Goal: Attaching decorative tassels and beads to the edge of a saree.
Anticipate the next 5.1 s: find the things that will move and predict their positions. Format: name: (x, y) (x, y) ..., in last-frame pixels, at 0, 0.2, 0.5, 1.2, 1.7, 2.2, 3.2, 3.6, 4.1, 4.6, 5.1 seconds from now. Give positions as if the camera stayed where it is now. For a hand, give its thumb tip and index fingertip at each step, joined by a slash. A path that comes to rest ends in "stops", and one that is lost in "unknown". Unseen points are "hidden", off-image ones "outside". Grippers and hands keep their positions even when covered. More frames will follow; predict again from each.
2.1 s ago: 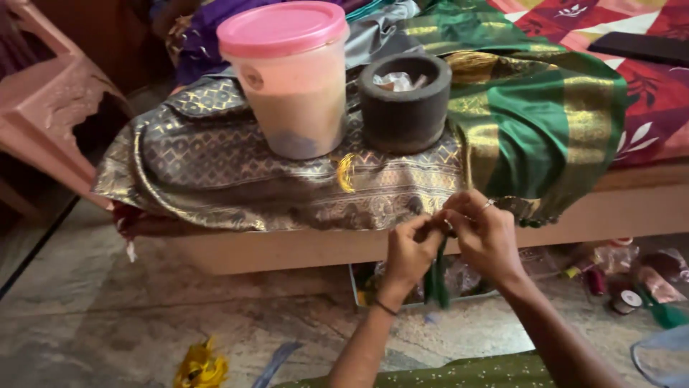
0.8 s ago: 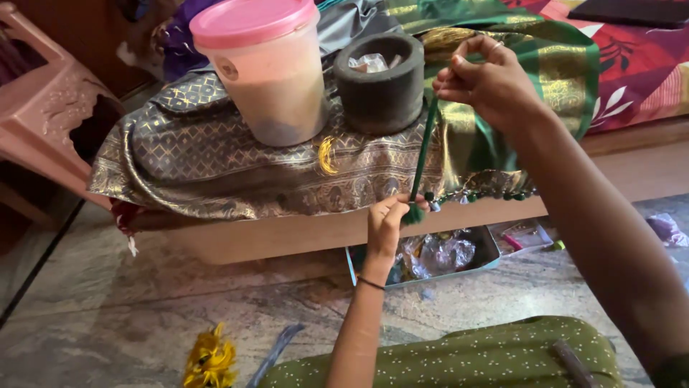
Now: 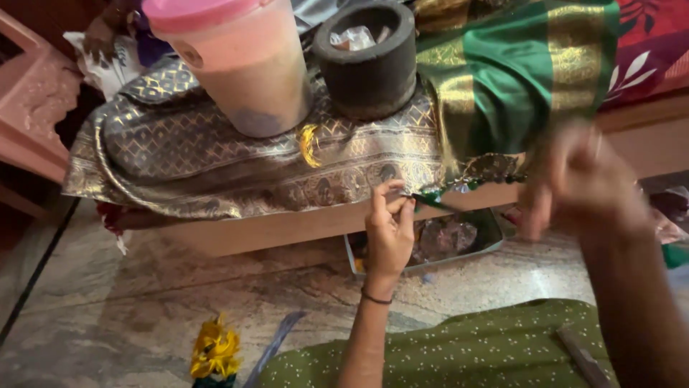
grey and green saree with gold border: (377, 142) (375, 145) (378, 144) (386, 144) (391, 152) (387, 145) (377, 146) (374, 145) (369, 142) (374, 146) (371, 149)
green thread bundle: (441, 205) (424, 252) (413, 214) (420, 224) (424, 217) (418, 236) (404, 230) (406, 227) (399, 227) (406, 229) (406, 247)
dark brown comb: (584, 358) (584, 358) (584, 358) (584, 358) (584, 358) (584, 358) (569, 363) (527, 299) (437, 236) (447, 221) hidden
left hand: (411, 199)/(401, 181) (413, 202)/(403, 202) (406, 206)/(394, 211) (419, 211)/(414, 209) (416, 210)/(422, 211) (415, 214)/(409, 207) (395, 200)/(401, 204) (399, 199)/(409, 203) (396, 200)/(402, 204) (406, 208)/(403, 225) (408, 220)/(418, 225)
right hand: (558, 183)/(560, 191) (440, 294)/(439, 302) (433, 210)/(421, 211) (423, 215)/(418, 218) (421, 218)/(413, 218) (414, 206)/(420, 220) (565, 380)/(578, 355) (541, 324)/(513, 282) (452, 251)/(425, 232) (443, 219)/(435, 217) (464, 320)/(454, 301)

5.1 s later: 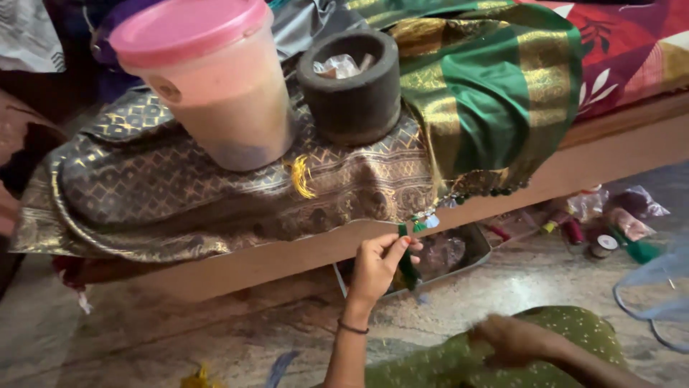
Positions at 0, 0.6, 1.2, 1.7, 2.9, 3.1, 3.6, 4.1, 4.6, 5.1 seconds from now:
green thread bundle: (407, 264) (413, 261) (400, 269) hidden hidden (397, 252) (391, 260) (388, 251) (391, 260) (392, 248)
thin gold thread strand: hidden hidden hidden (290, 164) hidden hidden outside (435, 283) (392, 235) (393, 220)
left hand: (406, 236)/(416, 240) (394, 236)/(405, 234) (400, 234)/(403, 233) (391, 234)/(395, 237) (396, 229)/(396, 228) (394, 228)/(395, 228) (388, 229)/(388, 228) (386, 230)/(385, 228) (385, 235)/(392, 235) (389, 235)/(390, 237)
right hand: (470, 332)/(458, 313) (409, 236)/(398, 237) (405, 250)/(399, 243) (301, 150)/(303, 149) unknown

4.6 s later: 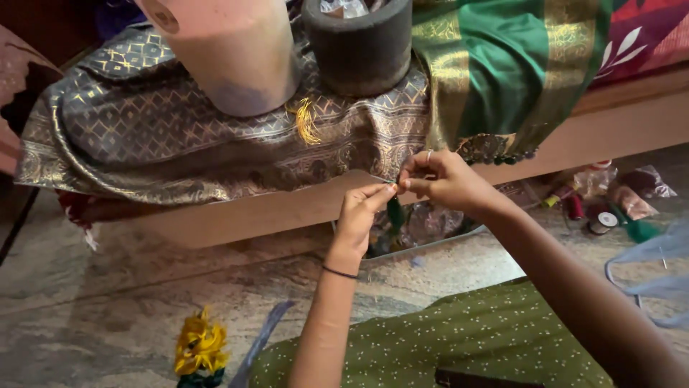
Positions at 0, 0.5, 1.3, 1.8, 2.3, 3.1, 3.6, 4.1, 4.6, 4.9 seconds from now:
green thread bundle: (395, 213) (397, 201) (390, 192) (388, 191) (385, 196) (386, 201) (394, 216) (395, 226) (395, 219) (397, 204)
thin gold thread strand: (398, 188) (402, 172) (396, 182) (394, 181) (384, 181) (373, 183) (392, 191) (401, 192) stops
left hand: (391, 189)/(398, 189) (396, 188)/(397, 190) (389, 192)/(390, 191) (392, 191)/(388, 190) (383, 193)/(383, 192) (387, 194)/(383, 190) (389, 198)/(394, 196) (393, 197)/(389, 201) (395, 196)/(389, 198) (400, 204)/(389, 199)
right hand: (405, 185)/(404, 185) (409, 153)/(407, 153) (401, 190)/(393, 184) (408, 190)/(397, 182) (400, 179)/(386, 175) (371, 180)/(372, 176) (398, 201)/(393, 193) (414, 196)/(407, 189) (406, 191)/(401, 193) (403, 187)/(401, 189)

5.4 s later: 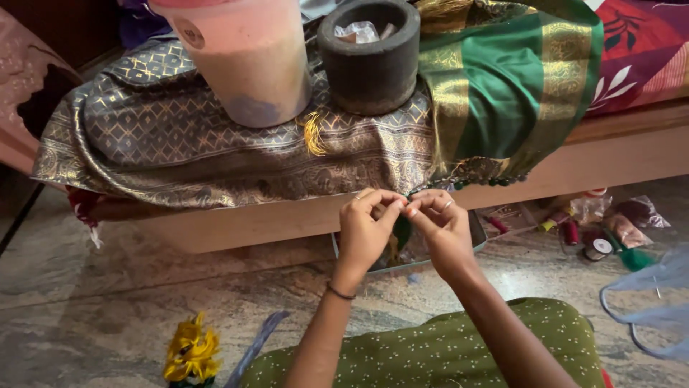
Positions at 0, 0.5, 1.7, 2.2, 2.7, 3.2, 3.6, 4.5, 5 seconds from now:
green thread bundle: (402, 230) (408, 219) (412, 225) (427, 204) (424, 208) (441, 209) (441, 209) (429, 213) (429, 213)
thin gold thread strand: (406, 205) (403, 196) (407, 195) (412, 190) (407, 191) (418, 188) (421, 199) (388, 183) (389, 187)
black-handled scissors: hidden hidden hidden hidden hidden hidden hidden (543, 338) (475, 255)
left hand: (398, 201)/(397, 198) (401, 202)/(398, 199) (402, 197)/(400, 195) (408, 196)/(403, 190) (396, 189)/(394, 192) (412, 184)/(414, 205) (395, 193)/(406, 194) (377, 189)/(380, 189) (381, 195)/(383, 195)
right hand: (413, 208)/(413, 208) (411, 202)/(408, 194) (417, 195)/(419, 186) (421, 195)/(420, 185) (424, 196)/(424, 196) (433, 187)/(431, 187) (440, 221)/(441, 214) (566, 382)/(578, 379) (505, 292)/(524, 309)

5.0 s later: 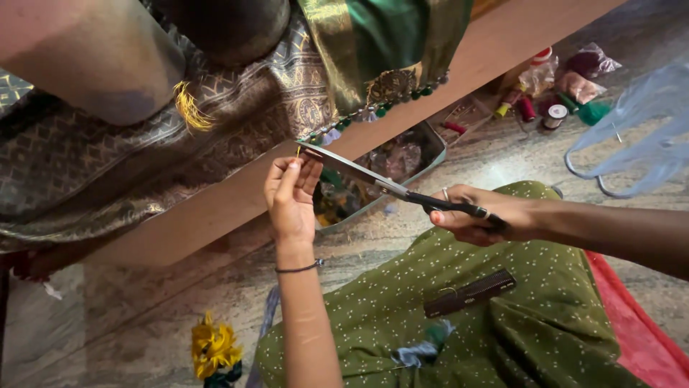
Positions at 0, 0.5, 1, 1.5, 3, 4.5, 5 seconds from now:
green thread bundle: (326, 178) (326, 178) (325, 173) (333, 191) (343, 197) (452, 264) (364, 312)
black-handled scissors: (401, 191) (412, 194) (428, 171) (429, 157) (429, 157) hidden (523, 336)
left hand: (293, 164)/(295, 163) (291, 160)/(293, 159) (306, 151)/(311, 153) (321, 163)/(332, 162) (327, 173)/(329, 172) (328, 204)/(325, 207) (324, 183)/(325, 186)
right hand: (435, 218)/(460, 226) (449, 226)/(469, 231) (463, 210)/(487, 205) (469, 197)/(487, 170) (470, 191)/(462, 168) (515, 284)/(518, 284) (378, 359)/(392, 355)

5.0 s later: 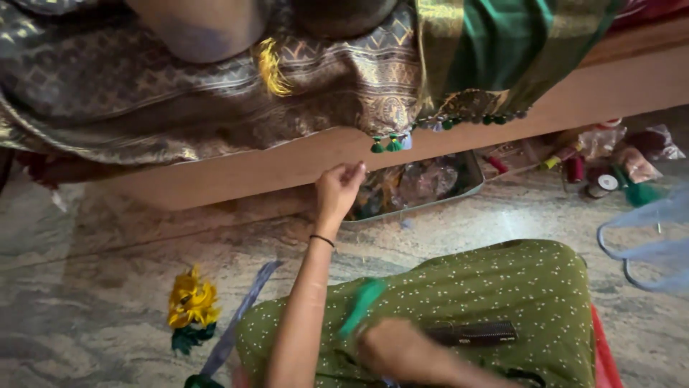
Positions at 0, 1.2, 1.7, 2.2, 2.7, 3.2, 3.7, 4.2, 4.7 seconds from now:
grey and green saree with gold border: (350, 67) (344, 80) (356, 81) (351, 78) (360, 74) (356, 75) (360, 77) (354, 84) (349, 79)
left hand: (365, 169)/(363, 173) (381, 145)/(387, 151) (404, 137)/(415, 140) (414, 138)/(412, 143) (389, 128)/(403, 131) (422, 134)/(415, 151) (441, 138)/(443, 139) (402, 140)/(443, 129) (427, 130)/(460, 110)
right hand: (366, 354)/(380, 355) (582, 77)/(581, 72) outside outside outside outside outside outside outside

